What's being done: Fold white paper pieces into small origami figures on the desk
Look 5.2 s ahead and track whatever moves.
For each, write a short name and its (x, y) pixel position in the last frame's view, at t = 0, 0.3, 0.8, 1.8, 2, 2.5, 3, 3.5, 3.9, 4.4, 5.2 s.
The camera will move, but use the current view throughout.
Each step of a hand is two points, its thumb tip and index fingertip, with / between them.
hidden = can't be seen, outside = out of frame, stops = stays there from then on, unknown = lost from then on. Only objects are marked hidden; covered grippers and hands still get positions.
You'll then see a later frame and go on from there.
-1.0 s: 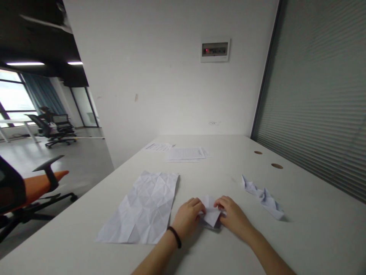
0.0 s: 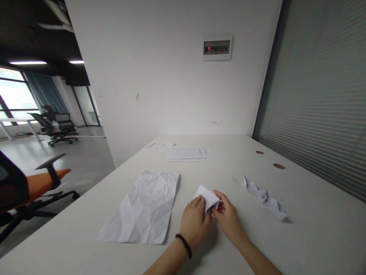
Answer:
white creased origami paper: (207, 200) (208, 199) (208, 201) (207, 207) (207, 206) (207, 212) (207, 211) (208, 212) (210, 209) (204, 201) (211, 215)
left hand: (207, 215)/(207, 198) (205, 214)/(206, 193) (194, 202)/(205, 194) (194, 216)/(199, 201) (193, 216)/(199, 201) (203, 220)/(200, 223) (214, 232)/(210, 209) (217, 240)/(210, 206) (209, 224)/(210, 203) (194, 192)/(200, 186) (203, 218)/(202, 205)
right hand: (214, 208)/(213, 191) (215, 207)/(212, 195) (225, 206)/(217, 199) (223, 215)/(217, 204) (224, 214)/(220, 206) (221, 218)/(220, 224) (220, 217)/(218, 224) (218, 207)/(220, 216) (227, 193)/(223, 194) (214, 206)/(209, 194) (222, 218)/(218, 203)

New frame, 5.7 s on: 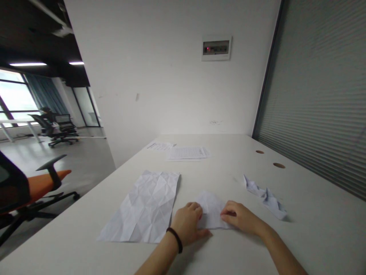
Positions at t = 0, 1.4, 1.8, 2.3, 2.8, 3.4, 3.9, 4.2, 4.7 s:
white creased origami paper: (210, 212) (215, 223) (213, 223) (215, 221) (206, 224) (211, 226) (214, 229) (212, 220) (213, 228)
left hand: (209, 234)/(203, 219) (209, 221)/(209, 200) (211, 228)/(210, 205) (209, 225)/(209, 205) (194, 202)/(197, 190) (207, 255)/(210, 214) (193, 204)/(195, 207) (182, 190)/(186, 178) (214, 231)/(213, 206)
right hand: (223, 216)/(223, 219) (223, 217)/(214, 209) (216, 222)/(211, 203) (229, 203)/(222, 188) (215, 217)/(209, 206) (217, 219)/(210, 206) (245, 228)/(226, 204) (231, 195)/(230, 187) (216, 208)/(215, 194)

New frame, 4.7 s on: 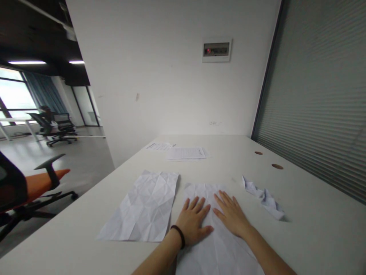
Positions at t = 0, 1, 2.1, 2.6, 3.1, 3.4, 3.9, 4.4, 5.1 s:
white creased origami paper: (213, 228) (176, 212) (146, 202) stops
white origami paper boat: (252, 188) (252, 188) (252, 188) (252, 188) (247, 190) (213, 206) (212, 211) (211, 205) (210, 209)
left hand: (214, 230)/(212, 207) (159, 186)/(172, 172) (165, 202)/(165, 189) (206, 213)/(206, 199) (203, 216)/(205, 202) (205, 212)/(204, 197) (206, 216)/(209, 207) (205, 203)/(206, 205) (204, 216)/(208, 207)
right hand: (215, 208)/(215, 195) (221, 201)/(222, 189) (222, 205)/(219, 193) (243, 193)/(242, 183) (254, 193)/(250, 194) (225, 204)/(222, 205) (216, 212)/(215, 209) (214, 204)/(215, 208) (213, 209)/(204, 203)

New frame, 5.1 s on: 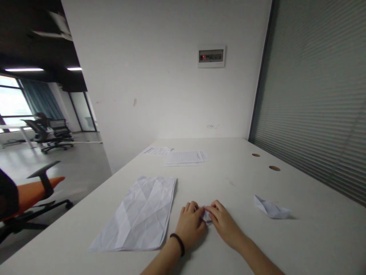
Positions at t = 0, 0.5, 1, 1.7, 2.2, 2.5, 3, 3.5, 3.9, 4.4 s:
white origami paper boat: (207, 215) (206, 211) (210, 216) (207, 213) (209, 218) (209, 215) (207, 204) (206, 215) (208, 217) (210, 217)
left hand: (202, 222)/(206, 212) (202, 214)/(201, 199) (204, 221)/(210, 218) (199, 220)/(204, 216) (213, 233)/(207, 222) (208, 228)/(208, 218) (203, 206)/(202, 201) (196, 217)/(201, 217) (217, 234)/(209, 217) (200, 212)/(203, 210)
right hand: (211, 215)/(202, 209) (209, 212)/(204, 211) (216, 215)/(211, 217) (215, 218)/(210, 216) (221, 226)/(209, 226) (218, 217)/(208, 209) (212, 205)/(211, 198) (215, 217)/(206, 214) (216, 224)/(205, 210) (213, 214)/(211, 202)

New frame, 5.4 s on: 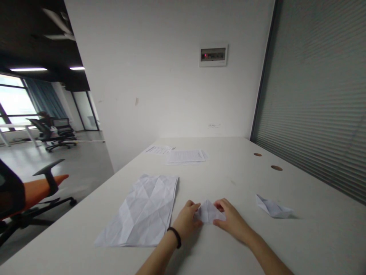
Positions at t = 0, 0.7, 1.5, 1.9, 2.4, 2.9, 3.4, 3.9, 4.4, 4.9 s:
white origami paper boat: (209, 212) (211, 224) (205, 200) (206, 205) (210, 218) (211, 218) (210, 214) (212, 215) (209, 210) (211, 213)
left hand: (199, 223)/(202, 212) (210, 227)/(213, 225) (205, 208)/(210, 201) (201, 202)/(198, 190) (201, 218)/(200, 205) (205, 229)/(212, 213) (205, 220)/(210, 214) (193, 213)/(204, 198) (192, 208)/(201, 194) (199, 203)/(204, 200)
right hand: (217, 220)/(213, 208) (222, 224)/(215, 224) (216, 202)/(217, 190) (212, 208)/(212, 196) (217, 217)/(215, 207) (223, 221)/(212, 218) (219, 220)/(212, 199) (221, 207)/(219, 191) (218, 215)/(214, 202) (223, 209)/(213, 198)

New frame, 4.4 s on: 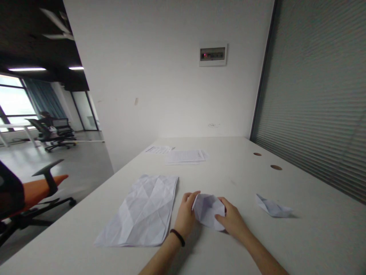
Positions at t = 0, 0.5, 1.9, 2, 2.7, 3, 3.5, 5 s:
left hand: (192, 208)/(201, 194) (199, 202)/(204, 200) (199, 216)/(198, 202) (200, 219)/(199, 204) (207, 228)/(203, 226) (213, 233)/(210, 211) (210, 231)/(208, 204) (205, 219)/(207, 202)
right hand: (218, 215)/(214, 201) (223, 209)/(213, 198) (216, 217)/(211, 205) (217, 218)/(211, 205) (218, 227)/(216, 221) (217, 218)/(215, 218) (217, 204)/(215, 203) (224, 213)/(219, 210)

